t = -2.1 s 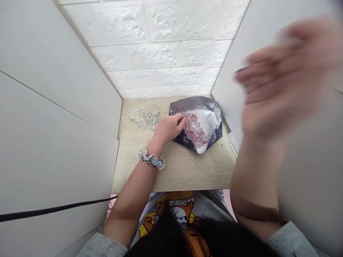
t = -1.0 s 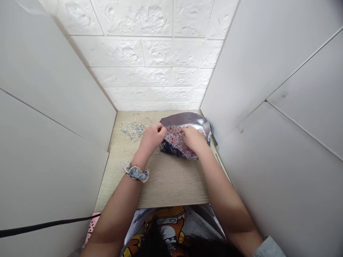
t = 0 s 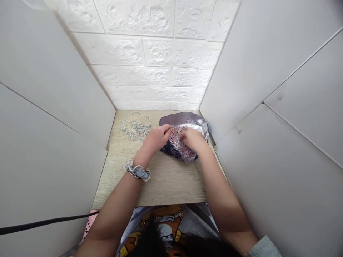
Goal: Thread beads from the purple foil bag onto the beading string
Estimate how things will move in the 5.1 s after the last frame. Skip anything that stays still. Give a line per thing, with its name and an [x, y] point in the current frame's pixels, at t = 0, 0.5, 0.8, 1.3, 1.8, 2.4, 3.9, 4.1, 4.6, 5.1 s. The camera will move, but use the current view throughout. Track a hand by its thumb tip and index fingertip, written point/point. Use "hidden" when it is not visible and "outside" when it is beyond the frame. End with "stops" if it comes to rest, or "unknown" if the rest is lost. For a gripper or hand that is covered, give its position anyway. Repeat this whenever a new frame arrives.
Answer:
left hand: [172, 130]/[172, 132] [174, 131]/[174, 131] [173, 131]/[174, 130] [174, 131]/[174, 132] [174, 131]/[174, 133] [174, 132]/[175, 134] [175, 126]/[177, 127] [174, 127]/[175, 129] [173, 129]/[173, 133] [173, 129]/[173, 133]
right hand: [186, 140]/[180, 141] [186, 140]/[179, 140] [188, 140]/[180, 140] [183, 141]/[179, 142] [185, 142]/[179, 143] [181, 142]/[182, 147] [177, 123]/[177, 124] stops

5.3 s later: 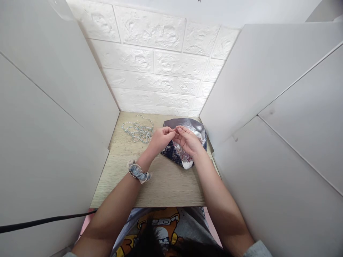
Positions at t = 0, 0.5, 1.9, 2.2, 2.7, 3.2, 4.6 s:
thin clear beading string: [175, 131] [175, 130] [174, 131] [175, 130] [176, 130] [175, 129] [168, 133]
left hand: [175, 133]/[175, 137] [175, 133]/[174, 137] [176, 133]/[176, 137] [177, 130]/[176, 137] [179, 132]/[179, 134] [174, 128]/[175, 133] [165, 133]/[163, 140]
right hand: [179, 129]/[177, 129] [178, 129]/[177, 129] [177, 132]/[177, 131] [177, 132]/[177, 131] [179, 131]/[178, 132] [180, 127]/[177, 129] [171, 142]/[170, 134]

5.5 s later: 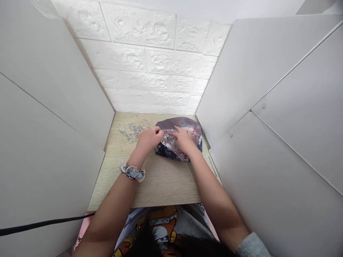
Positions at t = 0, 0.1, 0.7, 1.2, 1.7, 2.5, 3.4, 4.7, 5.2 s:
thin clear beading string: [163, 132] [164, 132] [164, 132] [162, 131] [162, 131] [162, 132] [162, 131] [171, 128] [172, 128]
left hand: [161, 133]/[160, 139] [161, 133]/[160, 139] [160, 133]/[160, 139] [159, 132]/[159, 139] [159, 132]/[158, 138] [159, 133]/[158, 139] [160, 132]/[161, 138] [171, 130]/[173, 135] [172, 129]/[175, 133]
right hand: [178, 140]/[168, 135] [174, 144]/[162, 142] [175, 134]/[174, 142] [184, 129]/[179, 128] [177, 140]/[173, 141] [183, 141]/[176, 143] [179, 145]/[176, 145] [174, 128]/[173, 126] [174, 128]/[173, 126]

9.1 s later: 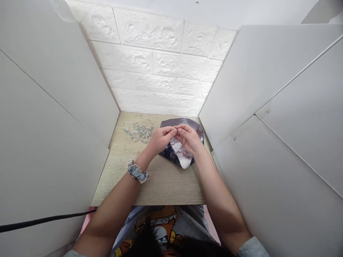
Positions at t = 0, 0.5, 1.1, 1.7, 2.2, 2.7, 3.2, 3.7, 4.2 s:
left hand: [177, 131]/[180, 134] [178, 131]/[181, 133] [178, 132]/[182, 134] [178, 131]/[181, 134] [178, 131]/[181, 134] [179, 133]/[180, 138] [173, 131]/[176, 135] [174, 131]/[176, 137] [169, 130]/[173, 135]
right hand: [179, 130]/[179, 128] [179, 131]/[180, 129] [179, 131]/[180, 129] [179, 130]/[180, 128] [179, 131]/[180, 129] [179, 132]/[180, 131] [177, 133]/[176, 132] [178, 133]/[173, 133] [182, 126]/[179, 128]

